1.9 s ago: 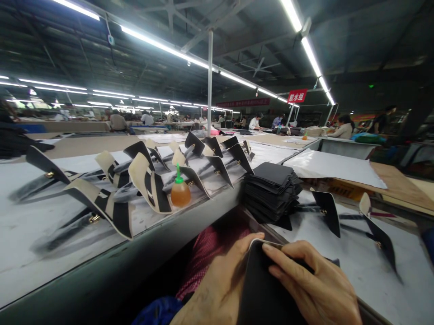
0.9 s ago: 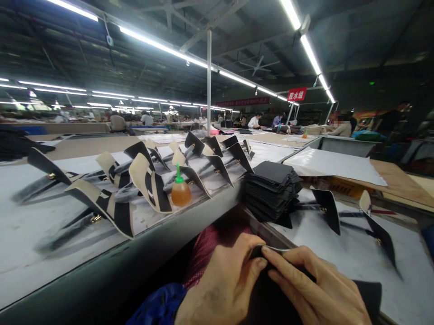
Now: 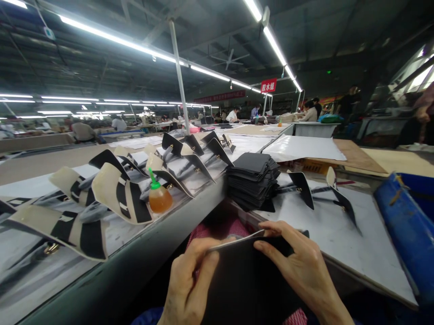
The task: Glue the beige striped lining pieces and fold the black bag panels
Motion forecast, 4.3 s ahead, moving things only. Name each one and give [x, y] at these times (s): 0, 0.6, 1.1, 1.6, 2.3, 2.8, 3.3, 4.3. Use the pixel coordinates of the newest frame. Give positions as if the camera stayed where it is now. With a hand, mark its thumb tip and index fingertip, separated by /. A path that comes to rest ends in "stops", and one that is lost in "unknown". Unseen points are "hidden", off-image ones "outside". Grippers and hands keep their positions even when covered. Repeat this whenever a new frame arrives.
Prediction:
black bag panel with beige backing and handle: [245, 280] [247, 277] [246, 278] [256, 271] [244, 244] [254, 261] [260, 256] [265, 264]
left hand: [212, 253]/[220, 245] [205, 256]/[210, 250] [219, 249]/[221, 240] [225, 240]/[233, 236] [215, 235]/[227, 236] [220, 243]/[235, 233] [237, 230]/[249, 227] [245, 236]/[256, 240]
right hand: [258, 236]/[260, 227] [264, 231]/[254, 230] [259, 230]/[254, 233] [250, 232]/[243, 237] [292, 220]/[290, 225] [300, 218]/[304, 223] [303, 217]/[307, 221] [292, 219]/[295, 238]

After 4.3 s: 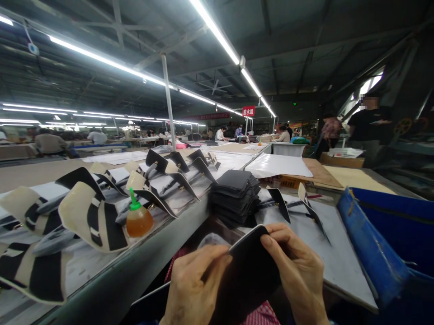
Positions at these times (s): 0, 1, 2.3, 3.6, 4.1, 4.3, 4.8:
black bag panel with beige backing and handle: [241, 280] [252, 284] [215, 272] [216, 257] [351, 203] outside hidden
left hand: [224, 254]/[233, 257] [249, 249]/[253, 266] [194, 226]/[194, 238] unknown
right hand: [262, 234]/[266, 251] [266, 229]/[261, 254] [224, 249]/[230, 243] [255, 288]/[252, 263] [405, 213]/[391, 219] outside [269, 187]/[271, 185]

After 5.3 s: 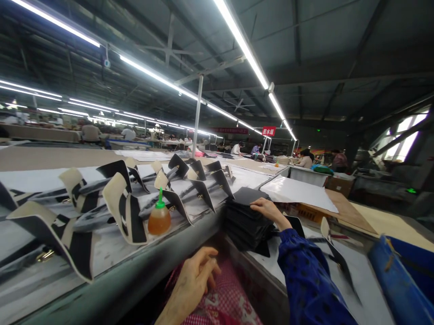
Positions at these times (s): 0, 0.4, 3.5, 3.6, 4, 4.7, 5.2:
black bag panel: [250, 197] [251, 199] [236, 320] [235, 320] [236, 322] outside outside
beige lining piece with black stripes: [53, 237] [53, 237] [229, 313] [229, 313] [230, 315] [229, 319] [235, 324]
left hand: [215, 256]/[217, 255] [226, 263]/[226, 263] [226, 288]/[227, 261] [223, 294]/[229, 263] [227, 296]/[232, 265] [216, 288]/[233, 277] [223, 288]/[230, 293]
right hand: [251, 206]/[251, 203] [257, 212]/[256, 210] [246, 284]/[230, 275] [244, 284]/[229, 272] [245, 282]/[229, 272] [245, 288]/[230, 273] [239, 294]/[223, 280]

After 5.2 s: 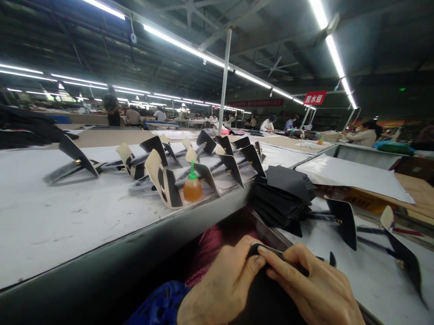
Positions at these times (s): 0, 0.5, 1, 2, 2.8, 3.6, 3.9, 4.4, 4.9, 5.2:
black bag panel: [271, 293] [272, 295] [273, 290] [284, 289] [277, 267] [279, 268] [286, 275] [288, 267] [300, 282] [302, 285]
beige lining piece with black stripes: [268, 287] [271, 288] [271, 282] [281, 282] [276, 264] [277, 258] [285, 269] [286, 262] [297, 276] [301, 279]
left hand: [257, 255]/[263, 261] [241, 258]/[250, 249] [240, 256]/[246, 248] [248, 272]/[266, 258] [249, 232]/[253, 236] [243, 245]/[249, 258] [251, 252]/[276, 250] [253, 240]/[262, 251] [280, 249]/[287, 266] [289, 252]/[299, 257]
right hand: [279, 266]/[258, 249] [294, 258]/[295, 247] [294, 249]/[298, 239] [293, 242]/[280, 241] [276, 235]/[268, 230] [327, 243]/[319, 247] [337, 242]/[337, 247] [341, 246]/[340, 247] [341, 248]/[340, 255] [341, 251]/[339, 258]

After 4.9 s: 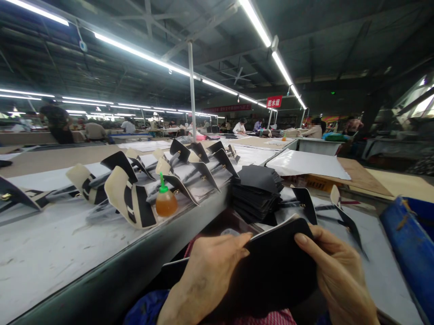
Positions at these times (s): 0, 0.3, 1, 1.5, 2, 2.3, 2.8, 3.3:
black bag panel: [264, 271] [266, 273] [275, 276] [273, 280] [277, 281] [279, 285] [280, 286] [210, 259]
beige lining piece with black stripes: [262, 266] [265, 269] [271, 270] [271, 275] [275, 277] [277, 280] [277, 282] [209, 266]
left hand: [244, 246]/[253, 260] [252, 246]/[262, 248] [258, 251]/[264, 265] [256, 251]/[264, 260] [272, 241]/[282, 252] [269, 241]/[276, 255] [273, 237]/[271, 257] unknown
right hand: [292, 231]/[295, 237] [292, 233]/[294, 240] [298, 236]/[300, 248] [299, 238]/[300, 250] [293, 238]/[295, 250] [286, 239]/[302, 244] [301, 228]/[292, 247] [251, 231]/[252, 242]

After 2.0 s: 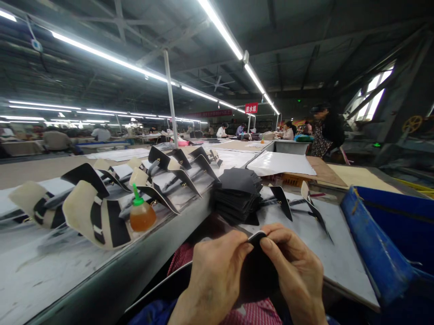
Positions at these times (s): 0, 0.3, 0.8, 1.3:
black bag panel: [248, 280] [249, 284] [250, 284] [185, 270]
beige lining piece with black stripes: [245, 276] [247, 279] [248, 281] [184, 278]
left hand: [243, 242]/[252, 251] [240, 242]/[247, 254] [243, 237]/[242, 258] unknown
right hand: [260, 236]/[263, 247] [255, 237]/[268, 240] [267, 225]/[262, 244] [225, 235]/[228, 246]

